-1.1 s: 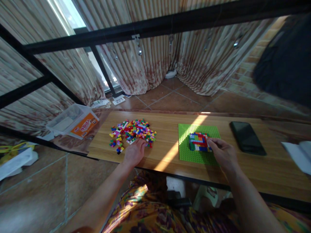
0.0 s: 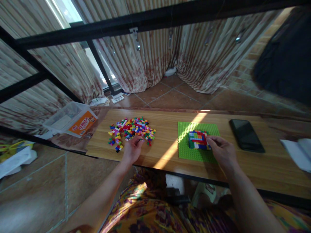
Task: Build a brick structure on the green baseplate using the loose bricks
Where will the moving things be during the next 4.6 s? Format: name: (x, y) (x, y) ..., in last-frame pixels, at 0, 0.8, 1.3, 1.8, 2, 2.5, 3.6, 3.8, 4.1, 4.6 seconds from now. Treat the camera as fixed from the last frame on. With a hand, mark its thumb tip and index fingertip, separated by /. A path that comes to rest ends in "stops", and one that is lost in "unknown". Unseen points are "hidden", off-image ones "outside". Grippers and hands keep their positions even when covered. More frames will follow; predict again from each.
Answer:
left hand: (143, 141)/(144, 142) (144, 142)/(144, 141) (142, 139)/(143, 138) (175, 143)/(177, 142) (185, 143)/(187, 142) (191, 141)/(191, 142) (192, 138)/(189, 141) (192, 138)/(190, 141) (192, 138)/(190, 141) (160, 153)/(162, 156)

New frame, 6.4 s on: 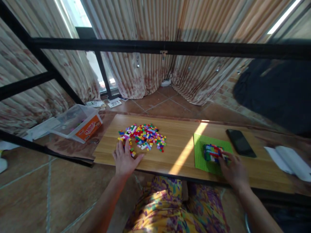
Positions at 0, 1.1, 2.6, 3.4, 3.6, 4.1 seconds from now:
pile of loose colorful bricks: (143, 137) (143, 139) (162, 145) (162, 139) (165, 138) (160, 143)
left hand: (141, 154)/(127, 140) (138, 126)/(136, 121) (163, 122)/(162, 122) (150, 124)/(152, 125) (152, 124)/(154, 125) (154, 123)/(154, 123)
right hand: (220, 156)/(222, 153) (144, 131)/(146, 122) (167, 134)/(166, 128) (148, 151)/(145, 151) (152, 152)/(150, 152) (165, 127)/(164, 125)

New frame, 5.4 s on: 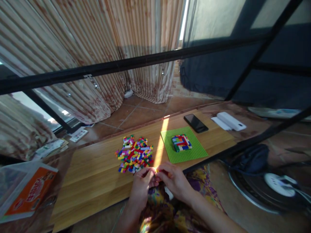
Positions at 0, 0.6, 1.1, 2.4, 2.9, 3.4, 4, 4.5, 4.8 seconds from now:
small tan brick: (156, 172) (193, 155) (195, 153) (184, 141) stops
left hand: (157, 169)/(156, 172) (168, 170)/(167, 172) (166, 168)/(164, 171) (166, 167)/(163, 170) unknown
right hand: (157, 173)/(156, 177) (192, 156)/(192, 157) (197, 152)/(195, 153) (185, 143)/(182, 142) stops

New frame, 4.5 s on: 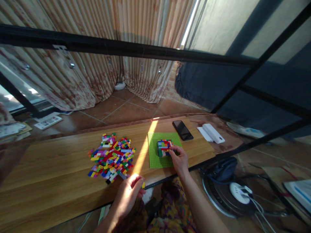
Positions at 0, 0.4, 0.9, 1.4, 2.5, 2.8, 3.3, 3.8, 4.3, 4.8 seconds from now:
small yellow brick: (143, 185) (143, 184) (143, 181) (144, 181) (144, 181) (144, 181) (145, 182) (146, 182) (153, 172) (174, 153)
right hand: (170, 149)/(169, 149) (170, 149)/(170, 149) (175, 151)/(173, 149) (148, 183)/(144, 178) (144, 184)/(142, 180) (145, 185)/(143, 184) (145, 186)/(143, 187) (146, 185)/(144, 184) (154, 175)/(151, 172) (175, 154)/(175, 153)

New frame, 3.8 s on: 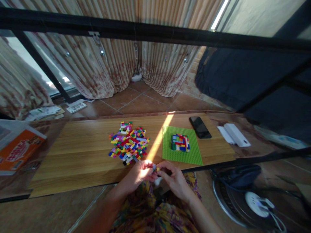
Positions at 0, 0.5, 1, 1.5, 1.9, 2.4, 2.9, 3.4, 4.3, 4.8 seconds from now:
small yellow brick: (158, 169) (165, 162) (188, 147) (189, 148) (187, 148) (190, 146) (186, 146) hidden hidden hidden
left hand: (158, 170)/(156, 171) (154, 165)/(153, 165) (154, 167)/(153, 164) (154, 165)/(153, 164) (154, 165)/(153, 165) (154, 165)/(153, 165) (155, 166)/(154, 165) (154, 167)/(153, 165) (155, 167)/(154, 166) (157, 168)/(158, 168)
right hand: (158, 172)/(156, 171) (166, 164)/(163, 161) (190, 149)/(189, 148) (190, 149)/(189, 148) (188, 148)/(186, 148) (190, 146)/(190, 145) (187, 143)/(188, 145) (186, 142)/(186, 144) (192, 148)/(190, 146) (157, 165)/(151, 163)

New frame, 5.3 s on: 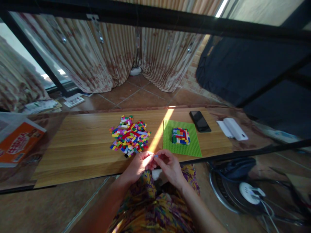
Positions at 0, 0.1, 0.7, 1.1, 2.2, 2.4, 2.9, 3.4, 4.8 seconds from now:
small gray-blue brick: (155, 156) (157, 155) (191, 145) (190, 144) (188, 141) (187, 141) (188, 142) (190, 140) hidden
left hand: (156, 156)/(156, 161) (156, 156)/(156, 161) (157, 158)/(155, 160) (157, 159)/(156, 160) (157, 159)/(155, 159) (157, 159)/(156, 159) (157, 158)/(156, 160) (157, 159)/(156, 159) (120, 144)/(123, 141)
right hand: (156, 158)/(156, 157) (158, 158)/(157, 156) (191, 146)/(192, 144) (189, 143)/(190, 142) (190, 144)/(187, 142) (189, 143)/(187, 142) (187, 142)/(189, 141) (189, 139)/(190, 139) (168, 149)/(166, 148)

